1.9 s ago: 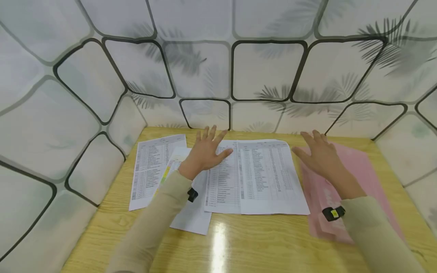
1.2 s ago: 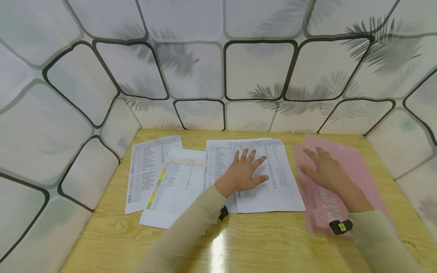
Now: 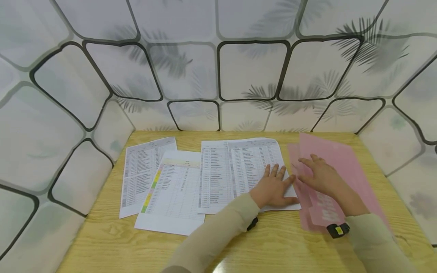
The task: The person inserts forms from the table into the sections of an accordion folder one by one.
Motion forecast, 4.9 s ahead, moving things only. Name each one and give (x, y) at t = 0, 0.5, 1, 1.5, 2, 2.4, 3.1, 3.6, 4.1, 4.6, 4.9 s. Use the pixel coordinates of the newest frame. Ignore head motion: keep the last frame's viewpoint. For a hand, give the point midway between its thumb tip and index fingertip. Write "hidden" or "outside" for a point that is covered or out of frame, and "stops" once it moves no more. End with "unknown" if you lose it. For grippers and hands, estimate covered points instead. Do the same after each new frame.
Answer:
right hand: (298, 168) (300, 172) (306, 167) (317, 163) (331, 156) (337, 152) (348, 149) (344, 150) (342, 151) stops

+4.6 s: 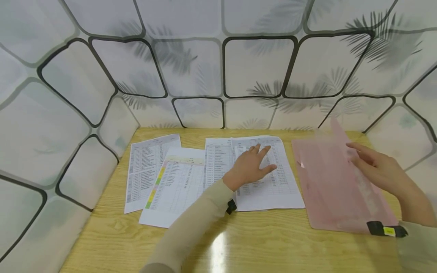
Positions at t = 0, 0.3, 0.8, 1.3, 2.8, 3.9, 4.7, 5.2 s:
pink accordion folder: (340, 183) (340, 182) (340, 182) (341, 182) (340, 182) (341, 182) (352, 185) (356, 186)
white printed form: (266, 171) (266, 171) (266, 171) (266, 172) (268, 171) (284, 157) (305, 165) (312, 167)
left hand: (273, 156) (246, 144) (232, 150) (233, 156) (238, 154) (247, 142) (270, 145) (277, 144)

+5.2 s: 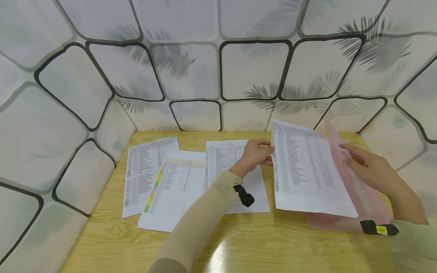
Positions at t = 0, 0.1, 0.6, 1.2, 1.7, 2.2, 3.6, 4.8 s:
pink accordion folder: (352, 185) (352, 185) (356, 186) (351, 186) (350, 184) (351, 184) (335, 185) (330, 185)
white printed form: (309, 167) (309, 165) (316, 165) (321, 168) (324, 169) (326, 170) (336, 173) (333, 173)
left hand: (274, 146) (274, 145) (281, 145) (287, 148) (291, 148) (294, 150) (309, 156) (311, 158)

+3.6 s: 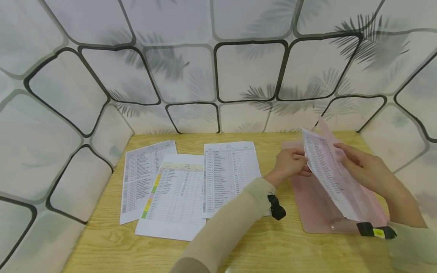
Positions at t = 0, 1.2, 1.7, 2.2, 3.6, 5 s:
left hand: (308, 157) (310, 159) (302, 156) (270, 155) (201, 159) (207, 163)

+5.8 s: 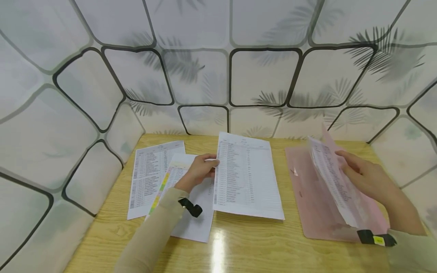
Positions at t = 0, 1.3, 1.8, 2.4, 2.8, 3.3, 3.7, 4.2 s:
pink accordion folder: (335, 193) (335, 192) (337, 192) (344, 192) stops
white printed form: (247, 174) (279, 175) (287, 175) (296, 175) (297, 173) (305, 176) (309, 176) (311, 179)
left hand: (219, 159) (248, 156) (256, 156) (263, 157) (262, 156) (271, 158) (275, 159) (280, 162)

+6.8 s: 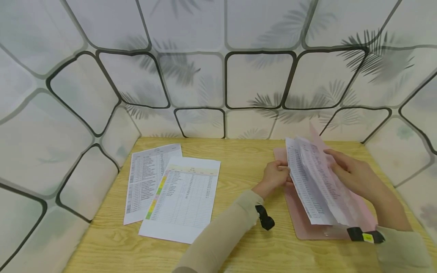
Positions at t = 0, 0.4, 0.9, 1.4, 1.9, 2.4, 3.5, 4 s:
left hand: (291, 168) (290, 168) (292, 168) (293, 168) (294, 169) (285, 164) (234, 163) (213, 163)

